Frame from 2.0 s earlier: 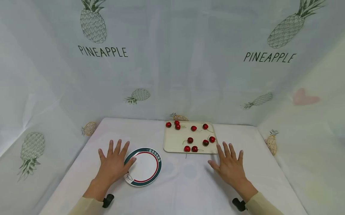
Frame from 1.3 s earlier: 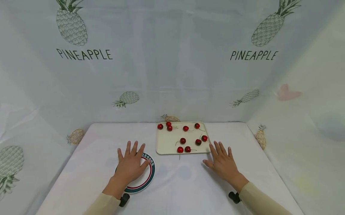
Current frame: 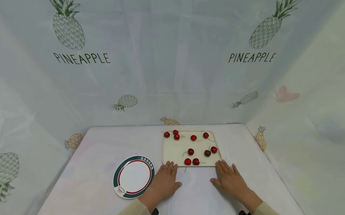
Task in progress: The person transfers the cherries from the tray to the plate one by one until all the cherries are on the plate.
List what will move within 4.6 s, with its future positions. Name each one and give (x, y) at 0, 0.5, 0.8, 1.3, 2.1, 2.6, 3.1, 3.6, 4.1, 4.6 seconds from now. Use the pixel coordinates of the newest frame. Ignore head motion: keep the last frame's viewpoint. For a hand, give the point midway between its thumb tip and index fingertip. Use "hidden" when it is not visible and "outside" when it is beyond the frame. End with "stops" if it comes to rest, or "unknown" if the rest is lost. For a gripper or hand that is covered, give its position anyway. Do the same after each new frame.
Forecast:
cream rectangular tray: (191, 149) (194, 155) stops
white plate with teal and red rim: (134, 177) (134, 177) (134, 177) (134, 177) (134, 177) (134, 177) (134, 177) (137, 175) (144, 168) (146, 166)
left hand: (180, 178) (181, 189) (181, 192) (181, 192) (171, 179) (125, 161) (111, 172) (119, 172) (127, 165) (129, 164)
right hand: (216, 174) (220, 185) (219, 184) (220, 178) (220, 171) stops

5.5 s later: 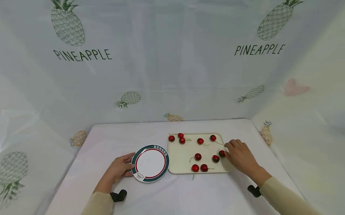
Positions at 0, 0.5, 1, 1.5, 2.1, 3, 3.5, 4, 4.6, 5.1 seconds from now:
red cherry: (216, 159) (216, 159) (216, 159) (215, 158) (208, 148) (184, 145) (165, 151) (149, 153) (139, 156) (137, 158)
right hand: (229, 153) (223, 152) (222, 152) (223, 152) (222, 152) (198, 148) (178, 151) (160, 154) (150, 158) (148, 159)

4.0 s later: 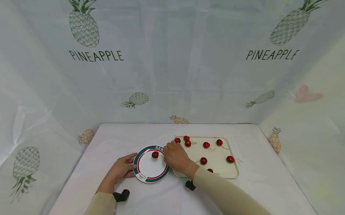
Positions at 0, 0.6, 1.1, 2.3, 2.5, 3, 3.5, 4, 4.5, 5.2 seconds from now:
red cherry: (155, 155) (145, 158) (143, 159) stops
right hand: (166, 156) (155, 159) (154, 160) (175, 156) (189, 155) (228, 159) (244, 161) (245, 163) (244, 162) (240, 161)

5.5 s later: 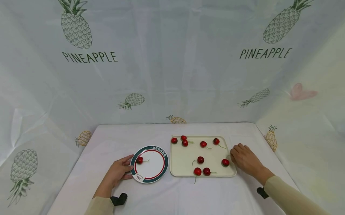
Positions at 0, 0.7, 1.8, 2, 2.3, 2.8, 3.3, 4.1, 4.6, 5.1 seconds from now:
red cherry: (225, 162) (211, 152) (161, 151) (154, 151) (149, 152) (146, 153) stops
right hand: (235, 159) (224, 150) (169, 147) (162, 149) (156, 150) (154, 153) (153, 154) (165, 152) (192, 148) (215, 148)

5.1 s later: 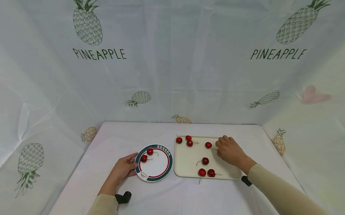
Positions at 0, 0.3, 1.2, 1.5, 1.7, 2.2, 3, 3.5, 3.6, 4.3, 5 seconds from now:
red cherry: (208, 145) (208, 145) (213, 143) (206, 142) (203, 144) (193, 142) (164, 145) (157, 150) stops
right hand: (221, 150) (222, 152) (221, 150) (219, 150) (218, 150) (207, 148) (175, 150) (166, 155) stops

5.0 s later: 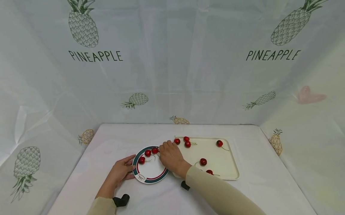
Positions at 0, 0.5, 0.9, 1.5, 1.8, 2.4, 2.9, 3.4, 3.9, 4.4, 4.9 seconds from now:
red cherry: (219, 143) (219, 143) (219, 143) (219, 143) (219, 143) (219, 143) (219, 143) (218, 145) (218, 145) (210, 142) (202, 141)
right hand: (163, 154) (167, 153) (180, 148) (202, 150) (216, 150) (232, 152) (232, 153) (231, 154) (232, 155) (225, 151) (216, 150)

